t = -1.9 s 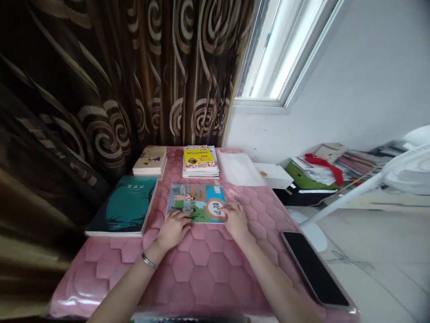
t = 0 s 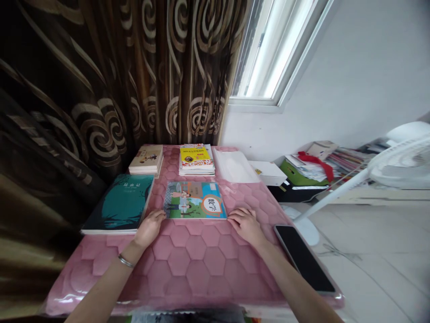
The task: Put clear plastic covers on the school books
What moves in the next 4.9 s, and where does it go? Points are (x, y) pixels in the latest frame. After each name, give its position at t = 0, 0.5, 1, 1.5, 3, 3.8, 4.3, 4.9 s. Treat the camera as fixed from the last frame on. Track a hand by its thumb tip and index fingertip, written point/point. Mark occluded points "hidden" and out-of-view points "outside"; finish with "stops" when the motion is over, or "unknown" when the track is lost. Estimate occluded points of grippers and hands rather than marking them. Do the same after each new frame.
blue illustrated math textbook: (194, 199) (194, 200) (195, 198) (194, 200) (203, 205) (194, 204) (194, 199) (194, 199)
left hand: (161, 219)/(167, 220) (185, 219)/(188, 219) (184, 218)/(185, 221) (166, 218)/(170, 221) (182, 215)/(188, 215) (171, 206)/(174, 203) (173, 202)/(175, 201) (172, 209)/(175, 207)
right hand: (231, 218)/(229, 220) (228, 215)/(226, 204) (196, 219)/(196, 221) (222, 218)/(218, 219) (223, 203)/(226, 207) (211, 205)/(211, 207) (212, 199)/(211, 200) (213, 199)/(209, 197)

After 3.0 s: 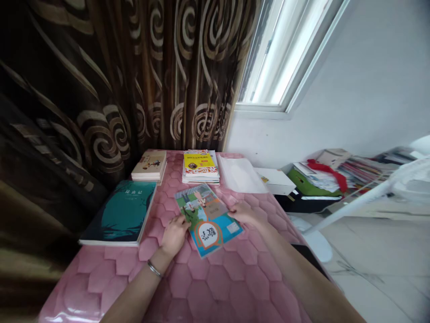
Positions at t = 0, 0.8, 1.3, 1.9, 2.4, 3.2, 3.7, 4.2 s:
blue illustrated math textbook: (207, 216) (197, 214) (198, 209) stops
left hand: (185, 226)/(190, 227) (173, 215)/(176, 213) (175, 211)/(177, 210) (174, 219)/(177, 217) (174, 220)/(180, 219) (188, 239)/(191, 240) (181, 240)/(181, 242) (173, 238)/(174, 242)
right hand: (228, 215)/(232, 219) (216, 216)/(215, 218) (216, 210)/(216, 210) (218, 210)/(214, 207) (218, 209)/(212, 207) (191, 242)/(192, 239) (208, 239)/(206, 239) (223, 238)/(218, 238)

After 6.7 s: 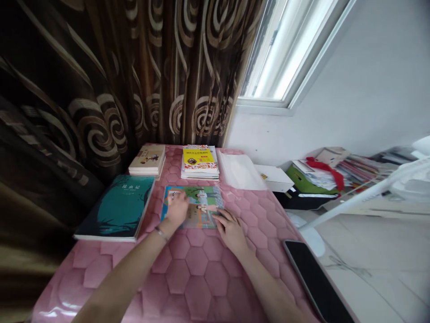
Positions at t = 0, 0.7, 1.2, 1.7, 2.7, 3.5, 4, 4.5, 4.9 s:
blue illustrated math textbook: (193, 205) (195, 205) (194, 206) (194, 207) (198, 218) stops
left hand: (185, 204)/(189, 205) (182, 227)/(188, 229) (164, 228)/(170, 228) (157, 227)/(166, 228) (183, 226)/(181, 219) (178, 219)/(177, 208) (174, 241)/(188, 235) (182, 249)/(188, 245) (171, 250)/(177, 253)
right hand: (219, 221)/(212, 216) (187, 230)/(187, 231) (221, 228)/(220, 228) (225, 227)/(220, 227) unknown

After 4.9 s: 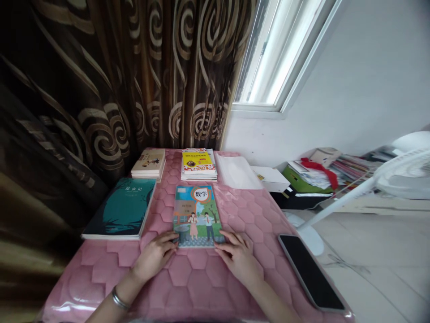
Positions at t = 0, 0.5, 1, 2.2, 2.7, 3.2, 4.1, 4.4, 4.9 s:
blue illustrated math textbook: (198, 214) (198, 213) (199, 189) (197, 189) (192, 199) (136, 202) (131, 208) stops
left hand: (173, 246)/(178, 249) (177, 213)/(174, 215) (175, 200)/(175, 198) (182, 192)/(183, 191) unknown
right hand: (218, 246)/(214, 247) (216, 214)/(217, 219) (219, 201)/(218, 203) (214, 188)/(214, 194) (212, 196)/(212, 203) (155, 199)/(153, 203) (144, 206)/(148, 201) stops

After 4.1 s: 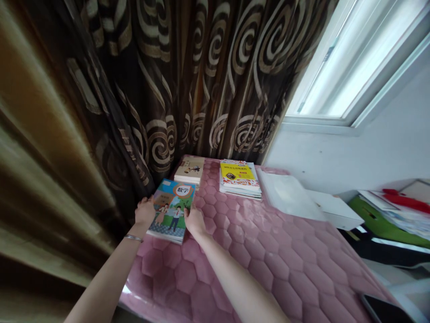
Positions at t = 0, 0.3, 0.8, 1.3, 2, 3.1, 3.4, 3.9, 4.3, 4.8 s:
clear plastic book cover: (290, 195) (290, 195) (290, 195) (290, 195) (290, 195) (289, 190) (292, 210) (248, 236) (248, 241) (241, 230)
left hand: (150, 204)/(153, 197) (149, 204)/(152, 197) (150, 206)/(152, 197) (190, 215)/(196, 207) (213, 221)/(215, 216) (214, 220)/(215, 216) (214, 220)/(216, 216) (217, 222)/(221, 219) (282, 284)/(271, 254) (225, 235)/(224, 234)

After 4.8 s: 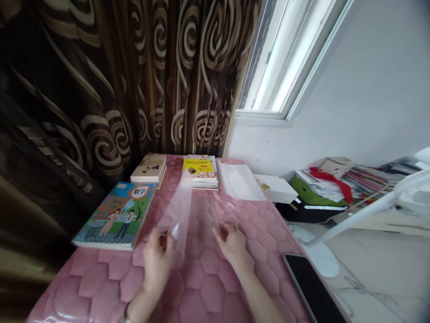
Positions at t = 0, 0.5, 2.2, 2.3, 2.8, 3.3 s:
clear plastic book cover: (195, 224) (196, 233) (198, 224) (198, 224) (197, 224) (190, 243)
left hand: (170, 234)/(170, 233) (144, 254)/(138, 254) (207, 255)/(203, 228) (206, 254)/(203, 228) (206, 253)/(204, 228) (207, 253)/(206, 231)
right hand: (216, 228)/(222, 226) (241, 237)/(246, 250) unknown

